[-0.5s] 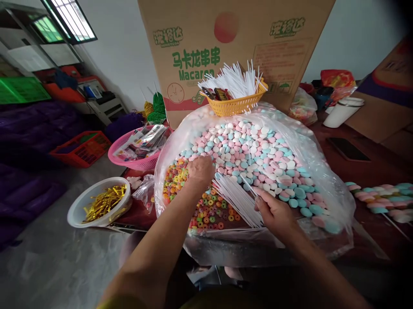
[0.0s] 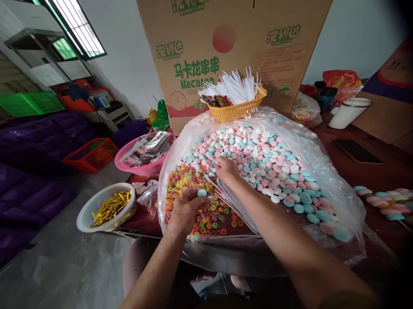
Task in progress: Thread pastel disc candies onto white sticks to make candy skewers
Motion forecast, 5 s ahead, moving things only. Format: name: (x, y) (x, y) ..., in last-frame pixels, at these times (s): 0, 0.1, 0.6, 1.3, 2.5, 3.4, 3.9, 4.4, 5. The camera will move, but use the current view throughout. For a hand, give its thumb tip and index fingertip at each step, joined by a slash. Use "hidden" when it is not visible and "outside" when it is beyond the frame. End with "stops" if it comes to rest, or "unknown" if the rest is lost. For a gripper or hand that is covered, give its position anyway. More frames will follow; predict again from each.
white stick: (214, 160) (220, 166) (243, 211) (241, 225) (229, 223) (237, 217) (218, 215) (218, 217) (218, 210)
blue disc candy: (202, 193) (196, 197) (219, 207) hidden hidden (232, 212) (224, 220) (224, 223) (226, 217)
white disc candy: hidden hidden (227, 213) (212, 207) (217, 214) (235, 215) (227, 224) (227, 227) (229, 222)
green cereal ring: hidden hidden hidden hidden hidden hidden hidden (206, 209) (223, 215)
left hand: (206, 197)/(201, 190) (203, 200)/(198, 192) (223, 213)/(222, 202) (217, 211)/(213, 204) (217, 222)/(219, 210) (216, 214)/(212, 198) (203, 205)/(201, 203) (212, 216)/(210, 210) (204, 202)/(203, 202)
right hand: (218, 164)/(218, 167) (216, 170)/(217, 173) (226, 214)/(226, 211) (235, 209)/(231, 209) (243, 238)/(238, 236) (240, 222)/(239, 230) (235, 230)/(237, 241) (233, 233)/(234, 240) (235, 227)/(236, 237)

